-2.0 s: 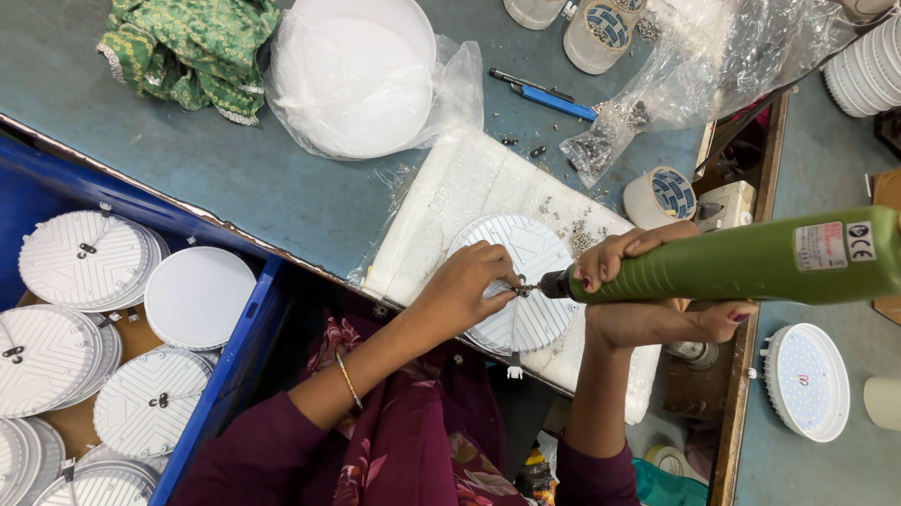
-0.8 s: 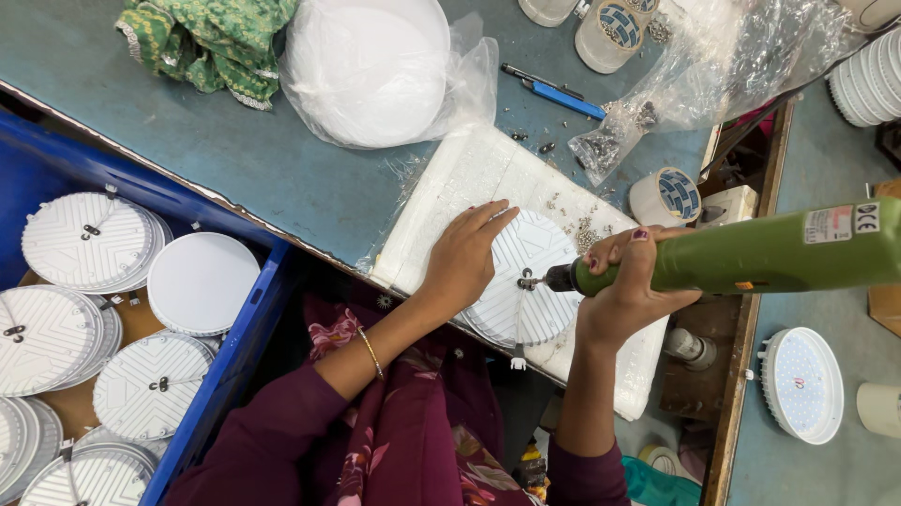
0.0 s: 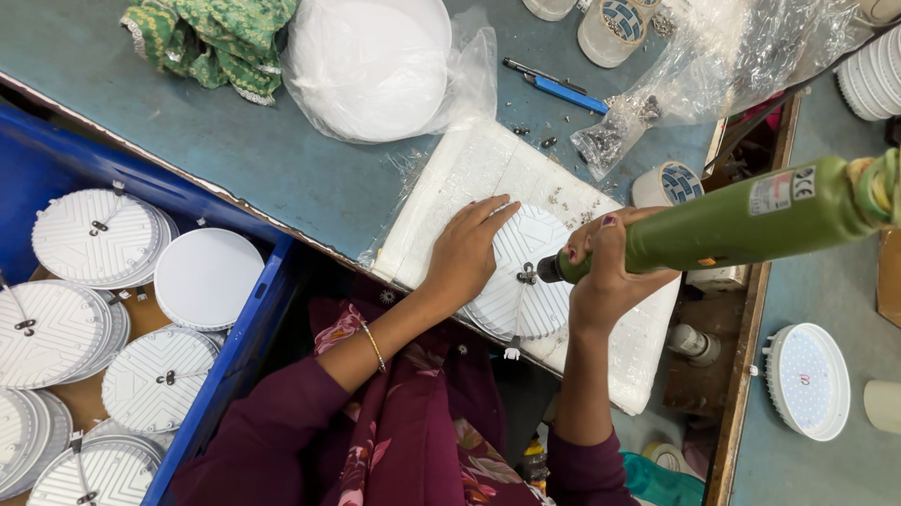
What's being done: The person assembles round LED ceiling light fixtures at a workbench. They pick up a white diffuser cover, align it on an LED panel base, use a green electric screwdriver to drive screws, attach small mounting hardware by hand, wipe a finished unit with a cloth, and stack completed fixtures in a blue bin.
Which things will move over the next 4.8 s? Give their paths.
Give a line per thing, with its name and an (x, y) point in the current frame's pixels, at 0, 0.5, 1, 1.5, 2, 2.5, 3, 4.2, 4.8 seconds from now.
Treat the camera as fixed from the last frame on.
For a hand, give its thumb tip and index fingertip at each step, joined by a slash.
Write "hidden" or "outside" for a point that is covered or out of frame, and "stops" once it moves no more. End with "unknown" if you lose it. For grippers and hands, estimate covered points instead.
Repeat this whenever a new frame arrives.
green electric screwdriver: (718, 229) (736, 249) (722, 250) (727, 249) (724, 250) (717, 234) (877, 291) (848, 229) (848, 229)
round white light fixture with ribbed back: (514, 271) (519, 270) (519, 271) (519, 272) (518, 273) (518, 275) (519, 277) (479, 310) outside
left hand: (483, 239)/(514, 204) (484, 240)/(514, 204) (484, 240)/(514, 204) (483, 240)/(513, 206) (484, 240)/(514, 207) (483, 241)/(514, 208) (506, 317)/(526, 310) (428, 328)/(448, 285) outside
right hand: (609, 217)/(625, 222) (651, 226)/(669, 233) (632, 231)/(655, 230) (638, 230)/(656, 232) (636, 236)/(654, 234) (627, 228)/(647, 228) (836, 306)/outside (526, 342)/(559, 310) (582, 231)/(594, 222)

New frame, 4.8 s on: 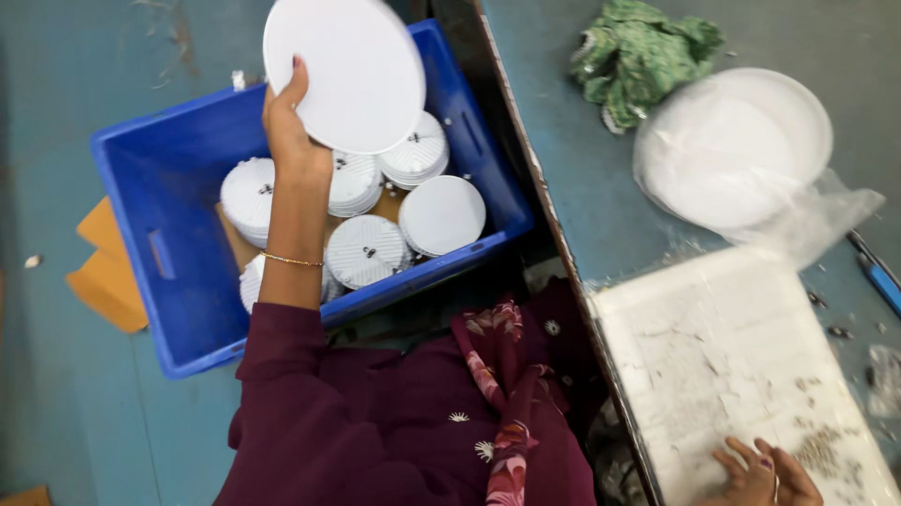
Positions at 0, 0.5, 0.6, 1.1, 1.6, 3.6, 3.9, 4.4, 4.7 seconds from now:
round white light fixture with ribbed back: (345, 70) (432, 182) (443, 202) (444, 206) (434, 239) stops
round LED panel base: hidden hidden hidden hidden hidden outside (683, 488) (694, 416) (699, 416)
left hand: (304, 70)/(304, 51) (428, 194)/(421, 168) (461, 213)/(472, 180) (456, 235)/(482, 223) (475, 156)/(483, 148) unknown
right hand: (790, 442)/(813, 446) (773, 436)/(787, 441) unknown

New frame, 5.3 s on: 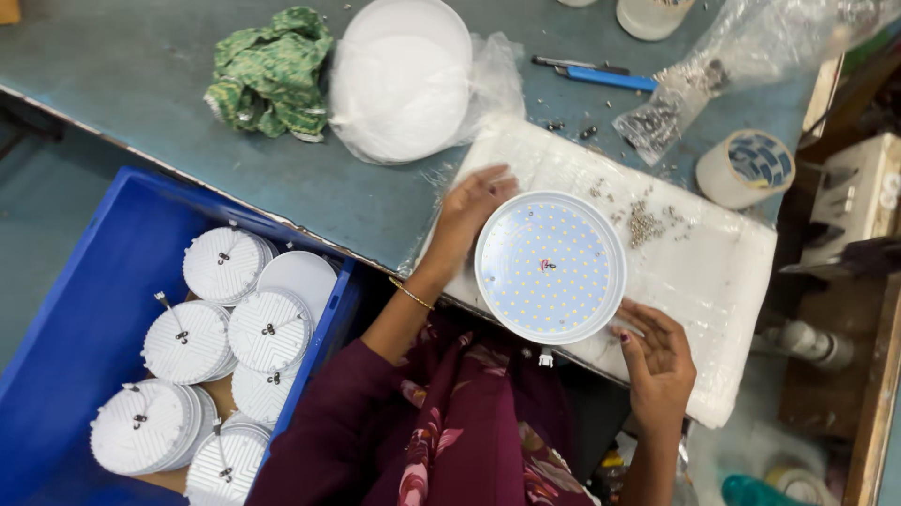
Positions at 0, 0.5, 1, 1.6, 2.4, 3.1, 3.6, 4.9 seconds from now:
green patterned cloth: (270, 76) (285, 97) (459, 338) (512, 285) (523, 257) (559, 304) (672, 274) (604, 273)
left hand: (489, 183)/(502, 162) (222, 50)/(230, 61) (410, 228)/(415, 273) (495, 152)/(505, 177) (519, 69)/(496, 104) (442, 260)/(422, 204) (536, 239)/(525, 199) (541, 227)/(545, 181)
right hand: (625, 335)/(641, 306) (627, 334)/(633, 313) (463, 371)/(473, 300) (499, 360)/(532, 301) (488, 315)/(562, 260) (695, 252)/(745, 264) (860, 289)/(899, 295) (702, 280)/(687, 260)

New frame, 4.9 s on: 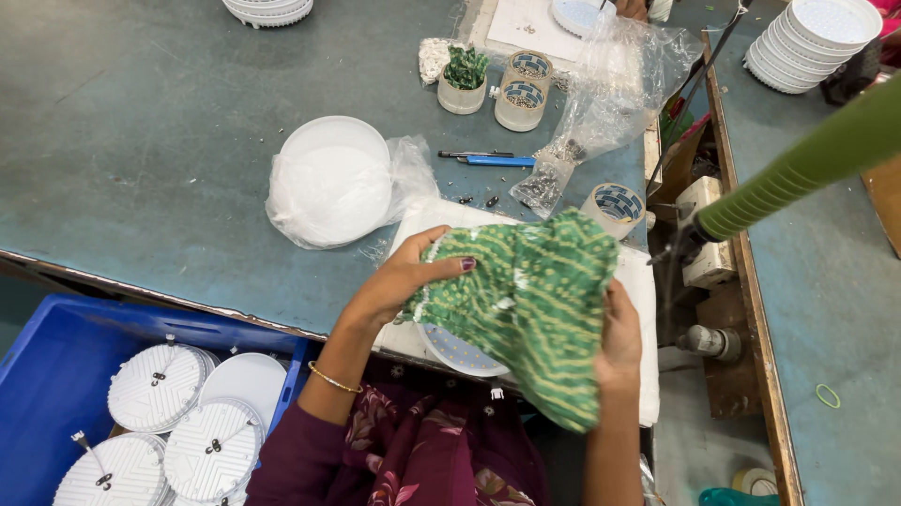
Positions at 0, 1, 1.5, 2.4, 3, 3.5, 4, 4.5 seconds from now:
round LED panel base: (465, 344) (465, 344) (465, 344) (480, 299) (466, 282) (480, 268) (471, 277) (460, 288)
green patterned cloth: (528, 302) (513, 286) (528, 321) (648, 371) (510, 283) (514, 329) (495, 327) (463, 372)
left hand: (466, 267)/(465, 235) (497, 295)/(514, 265) (503, 306)/(502, 267) (432, 293)/(418, 293) (479, 254)/(482, 221) (486, 258)/(493, 228) (471, 253)/(476, 225) (452, 263)/(457, 244)
right hand: (604, 294)/(590, 282) (520, 304)/(543, 272) (591, 309)/(571, 276) (658, 363)/(681, 335) (509, 296)/(524, 255) (485, 350)/(503, 335) (496, 343)/(500, 321) (456, 382)/(459, 348)

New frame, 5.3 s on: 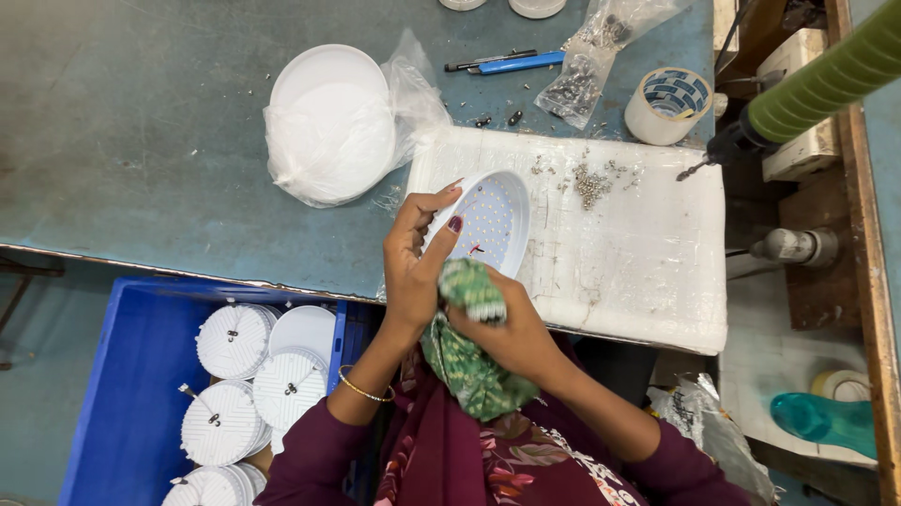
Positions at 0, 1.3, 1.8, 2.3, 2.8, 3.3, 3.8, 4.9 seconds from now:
green patterned cloth: (476, 337) (613, 282) (448, 298) (344, 314) (444, 226) (446, 252) (509, 216) (589, 220)
left hand: (453, 228)/(458, 201) (433, 203)/(427, 177) (462, 274)/(432, 225) (291, 254)/(341, 262) (397, 221)/(391, 184) (383, 224)/(377, 194) (302, 254)/(370, 192) (380, 233)/(487, 196)
right hand: (455, 321)/(453, 291) (640, 250)/(635, 231) (441, 353)/(451, 270) (421, 391)/(369, 347) (466, 257)/(444, 226) (477, 254)/(453, 236) (517, 227)/(524, 201) (598, 194)/(604, 162)

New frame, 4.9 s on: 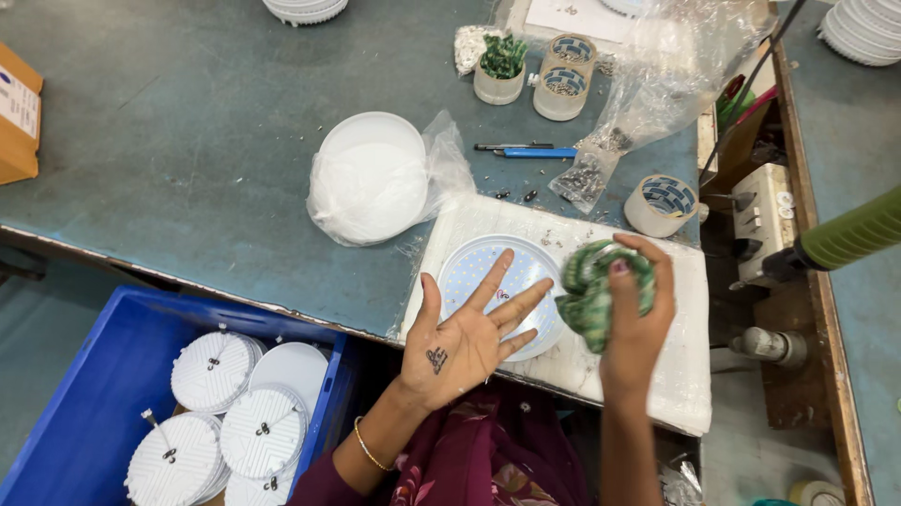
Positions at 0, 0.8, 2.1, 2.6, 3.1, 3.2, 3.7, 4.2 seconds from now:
green patterned cloth: (601, 292) (604, 293) (533, 322) (543, 299) (480, 342) (486, 340) (459, 364) (488, 280)
left hand: (419, 277)/(513, 259) (406, 284)/(502, 247) (409, 268)/(477, 224) (414, 272)/(468, 219) (365, 283)/(395, 192) (372, 282)/(402, 191) (484, 270)/(516, 243) (481, 294)/(525, 284)
right hand: (611, 270)/(616, 245) (615, 250)/(589, 253) (523, 299)/(517, 290) (538, 274)/(524, 269) (478, 332)/(488, 272) (483, 325)/(486, 273) (453, 345)/(448, 295) (489, 282)/(492, 241)

